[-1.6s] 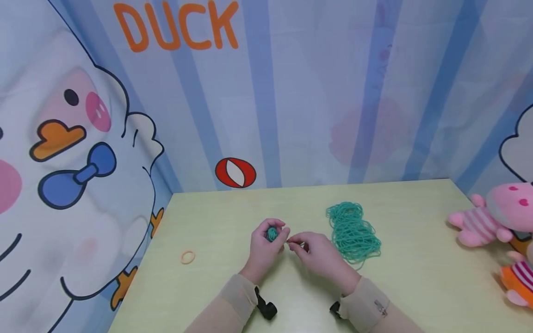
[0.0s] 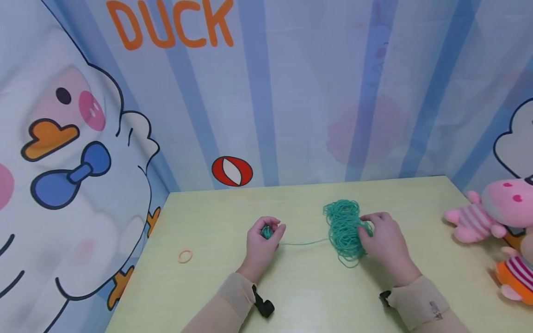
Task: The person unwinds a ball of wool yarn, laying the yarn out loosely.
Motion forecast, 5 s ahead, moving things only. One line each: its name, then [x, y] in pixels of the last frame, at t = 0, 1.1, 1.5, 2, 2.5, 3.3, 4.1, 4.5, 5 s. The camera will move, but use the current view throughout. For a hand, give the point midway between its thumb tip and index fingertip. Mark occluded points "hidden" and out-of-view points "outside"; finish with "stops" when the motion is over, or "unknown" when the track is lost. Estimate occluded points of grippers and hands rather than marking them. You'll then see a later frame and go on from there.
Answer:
right hand: [350, 220] [317, 223] [351, 215] [364, 226] [310, 227] [317, 212] [356, 214] [297, 219] [288, 223]

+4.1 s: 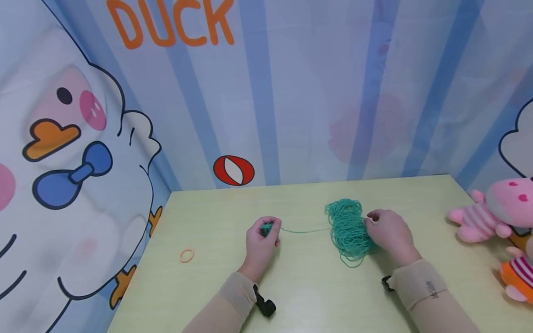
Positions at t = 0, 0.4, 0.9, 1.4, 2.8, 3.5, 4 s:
right hand: [358, 213] [299, 219] [290, 222] [293, 221] [329, 209] [307, 216] [338, 203]

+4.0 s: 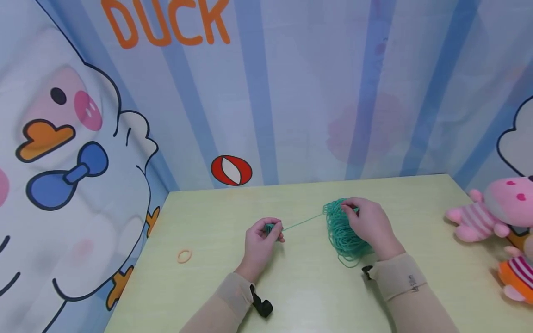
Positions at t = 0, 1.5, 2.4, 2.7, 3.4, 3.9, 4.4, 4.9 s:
green yarn ball: [270, 228] [278, 228] [281, 225] [283, 225] [284, 227] [287, 223] [284, 222] [280, 227]
left hand: [280, 219] [282, 221] [279, 219] [280, 219] [282, 222] [279, 219] [271, 214] [270, 213]
right hand: [336, 203] [303, 219] [352, 207] [340, 202] [304, 218] [326, 203] [345, 196] [358, 209]

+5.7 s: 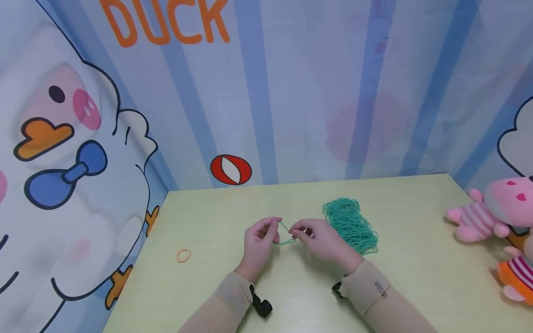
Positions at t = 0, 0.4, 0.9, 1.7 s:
right hand: [289, 226] [315, 207] [345, 197] [291, 223]

